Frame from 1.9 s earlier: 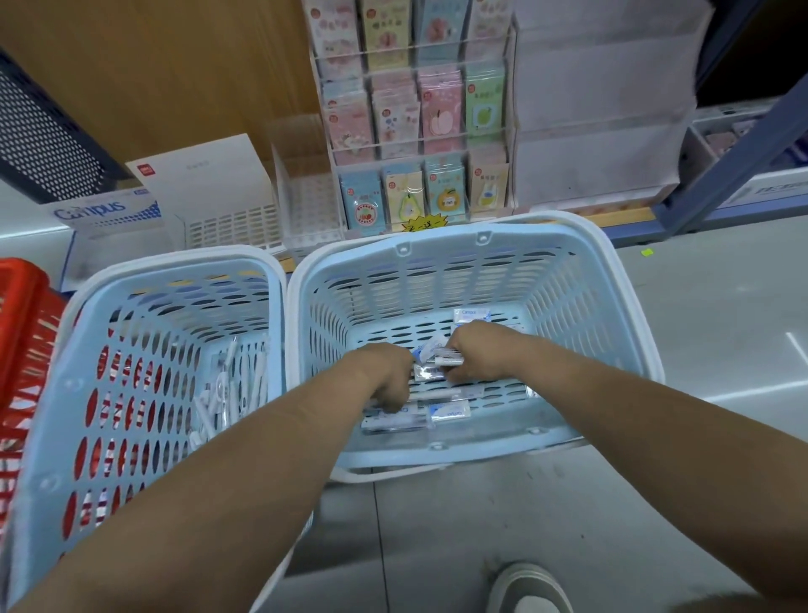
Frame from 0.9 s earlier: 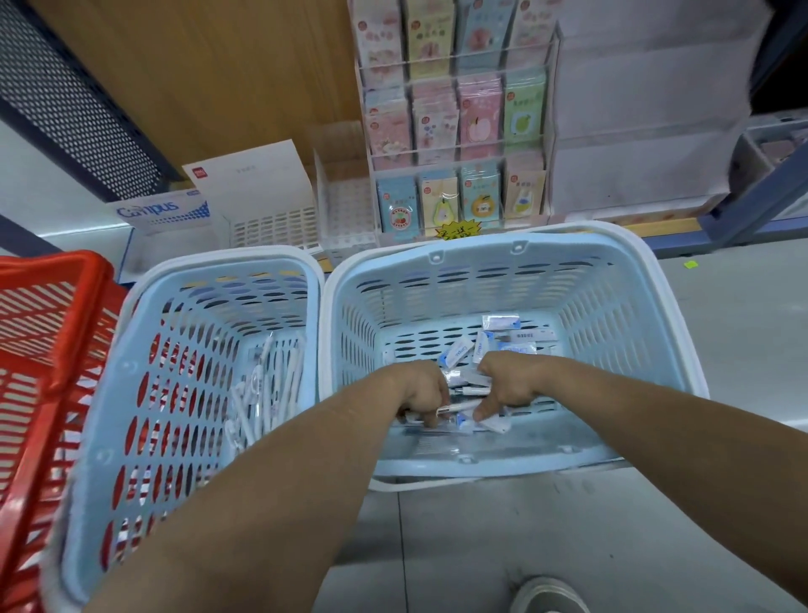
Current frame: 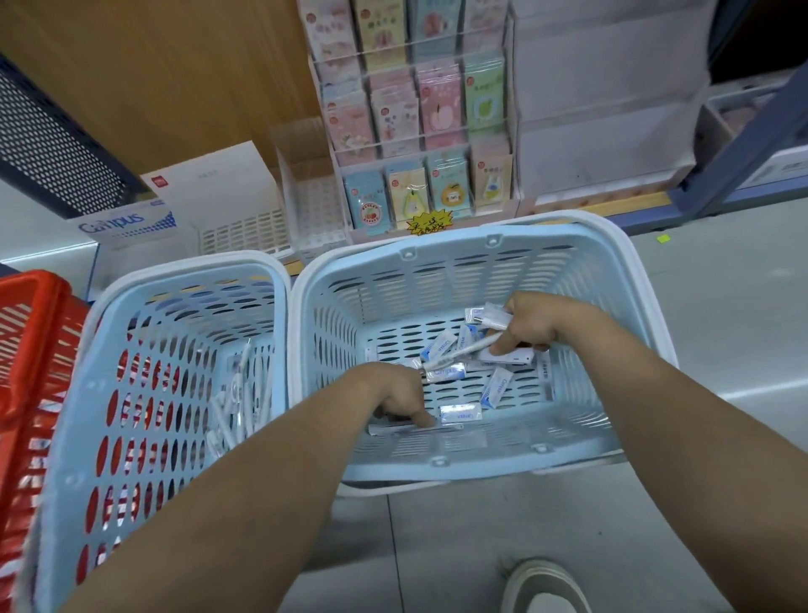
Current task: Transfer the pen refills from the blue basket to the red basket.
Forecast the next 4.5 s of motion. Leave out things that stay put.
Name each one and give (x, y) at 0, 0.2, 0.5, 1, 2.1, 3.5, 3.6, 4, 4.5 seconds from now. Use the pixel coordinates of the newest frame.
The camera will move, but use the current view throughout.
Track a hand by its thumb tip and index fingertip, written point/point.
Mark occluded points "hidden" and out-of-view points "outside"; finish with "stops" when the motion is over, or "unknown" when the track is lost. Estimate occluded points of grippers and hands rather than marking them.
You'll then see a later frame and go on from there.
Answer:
white pen with clip: (465, 350) (453, 337) (442, 333) (444, 319) (225, 164) outside outside outside outside
white pen: hidden hidden (475, 314) (493, 304) (342, 240) outside (16, 406) outside (19, 381)
few white refill packs: (394, 427) (400, 425) (426, 414) (427, 448) (8, 286) outside outside hidden hidden
white refill pack with label: (495, 316) (492, 307) (483, 307) (500, 297) (339, 176) outside (17, 384) outside outside
left hand: (435, 424)/(417, 415) (441, 431)/(426, 413) (424, 422)/(419, 417) (429, 457)/(416, 441) (154, 284)/(181, 236) (50, 470)/(47, 461) (45, 476)/(36, 472) outside outside
right hand: (492, 352)/(503, 339) (480, 344)/(495, 332) (467, 338)/(488, 333) (475, 327)/(492, 327) (252, 221)/(267, 234) outside outside outside outside

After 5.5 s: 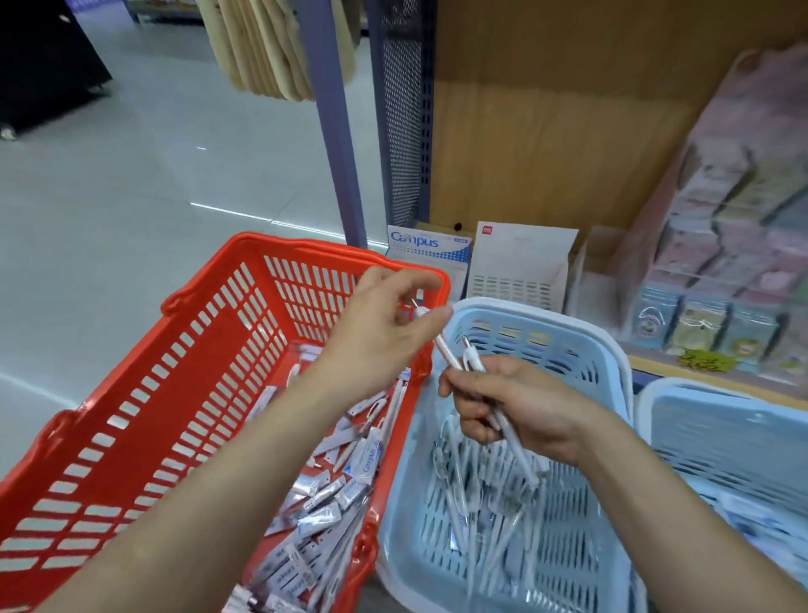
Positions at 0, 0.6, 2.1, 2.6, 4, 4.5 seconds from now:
white pen with clip: (444, 348) (493, 418) hidden hidden hidden hidden
white pen: (499, 411) (513, 436) hidden hidden hidden hidden
bunch of long refill packs: hidden hidden hidden hidden outside (785, 532)
left hand: (447, 308)/(447, 287) (530, 372)/(526, 374) (696, 463)/(753, 453) (652, 509)/(653, 507) (705, 572)/(695, 533) (701, 582)/(711, 550)
right hand: (443, 371)/(441, 393) (556, 401)/(536, 365) outside outside outside/(792, 539) outside/(772, 525)

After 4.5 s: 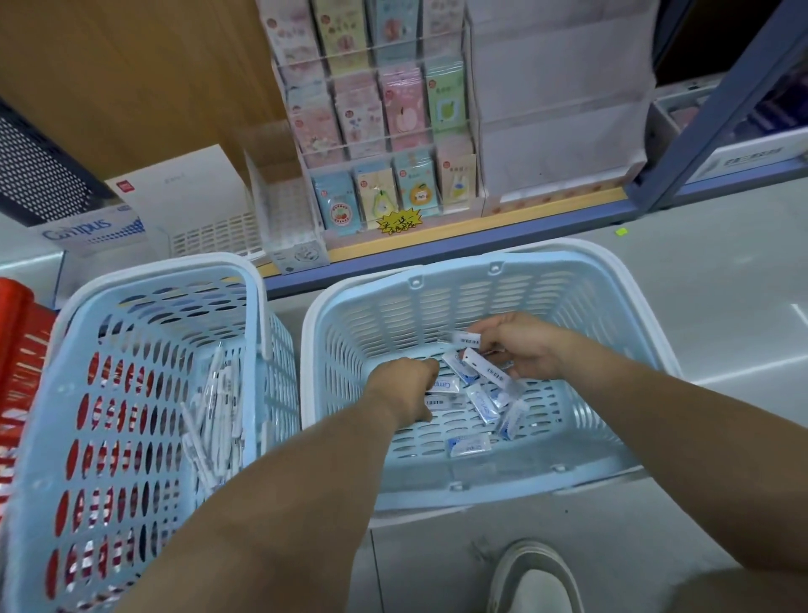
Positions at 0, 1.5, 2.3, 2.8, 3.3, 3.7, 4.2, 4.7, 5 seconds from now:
light blue basket of small packets: (486, 379) (486, 379) (486, 379) (486, 379) (486, 379) (486, 379) (486, 379) (583, 374) (543, 306)
bunch of long refill packs: (467, 341) (499, 349) (367, 270) (142, 250) (104, 346) (164, 349) (176, 299) (192, 325) (216, 308)
left hand: (428, 414)/(425, 386) (464, 378)/(444, 370) (375, 284)/(385, 260) (145, 216)/(162, 229) (115, 338)/(92, 352) (169, 337)/(163, 315) (180, 321)/(165, 313) (203, 320)/(196, 310) (226, 314)/(227, 301)
right hand: (483, 351)/(459, 340) (513, 369)/(507, 341) (385, 233)/(355, 235) (143, 239)/(88, 237) (245, 327)/(222, 266) (326, 309)/(346, 291) (421, 362)/(388, 260) (437, 274)/(467, 295) (403, 222)/(413, 246)

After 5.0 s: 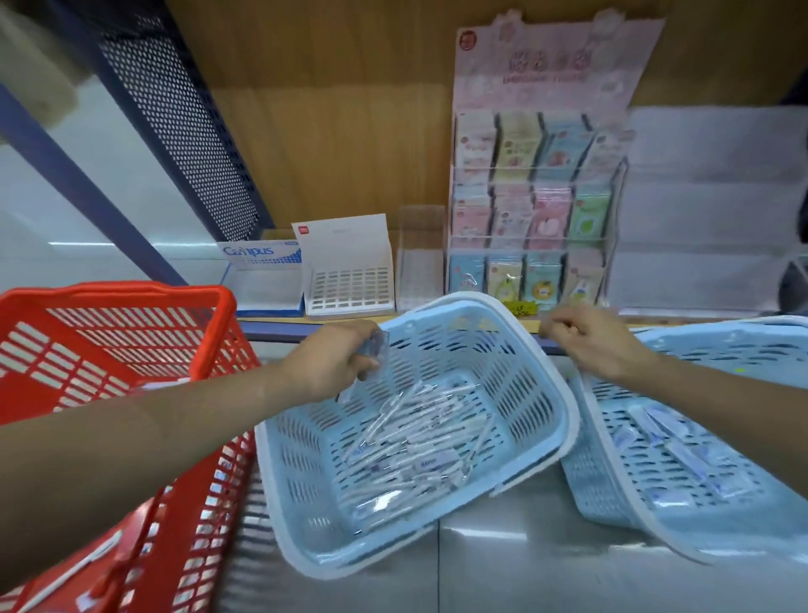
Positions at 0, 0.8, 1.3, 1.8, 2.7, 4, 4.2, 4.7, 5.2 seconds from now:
light blue basket of small packets: (694, 442) hidden hidden (591, 427) stops
bunch of long refill packs: (366, 354) (153, 447) hidden hidden hidden hidden hidden hidden hidden
bunch of white refill packs: hidden hidden hidden hidden hidden hidden (428, 403) (438, 423) (441, 427)
left hand: (373, 360)/(376, 350) (142, 455)/(151, 442) (101, 349)/(125, 334) (364, 378)/(380, 376) (369, 430)/(377, 409) (356, 424)/(366, 411) (387, 444)/(406, 437) (388, 440)/(450, 423) (391, 438)/(399, 439)
right hand: (545, 321)/(548, 344) (171, 378)/(174, 363) (189, 351)/(192, 322) (402, 389)/(401, 393) (461, 423)/(455, 407) (445, 401)/(449, 410) (435, 419)/(434, 421) (452, 439)/(450, 438) (467, 436)/(462, 426)

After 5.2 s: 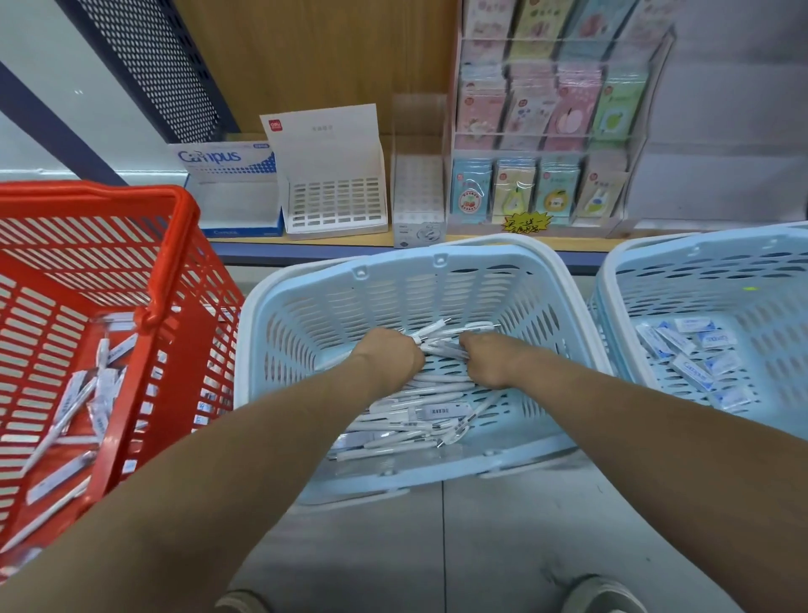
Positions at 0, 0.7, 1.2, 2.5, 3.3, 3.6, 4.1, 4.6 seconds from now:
bunch of white refill packs: (444, 349) (433, 349) (445, 361) (423, 411) (409, 362) (386, 294) (156, 244) outside
left hand: (391, 362)/(399, 363) (421, 377)/(414, 360) (394, 404)/(393, 393) (351, 385)/(351, 371) (407, 374)/(411, 357) (380, 301)/(384, 287) (171, 241)/(173, 234) outside
right hand: (472, 358)/(466, 348) (426, 365)/(425, 371) (439, 378)/(447, 385) (438, 435)/(440, 415) (409, 367)/(407, 363) (368, 282)/(368, 298) (102, 167)/(100, 247) outside/(9, 263)

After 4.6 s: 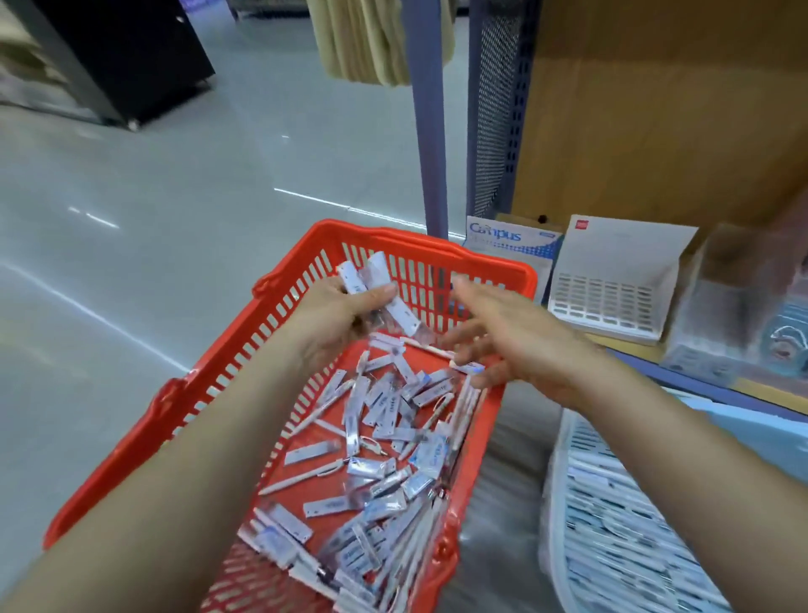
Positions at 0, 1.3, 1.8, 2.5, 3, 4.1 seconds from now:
left hand: (396, 296)/(394, 299) (678, 455)/(674, 462) (566, 481)/(573, 475) (577, 465)/(608, 456) (617, 563)/(612, 563) (575, 507)/(585, 507)
right hand: (453, 280)/(439, 305) (695, 486)/(677, 484) (700, 515)/(676, 499) (734, 559)/(730, 555) (702, 526)/(702, 528) (665, 600)/(677, 575)

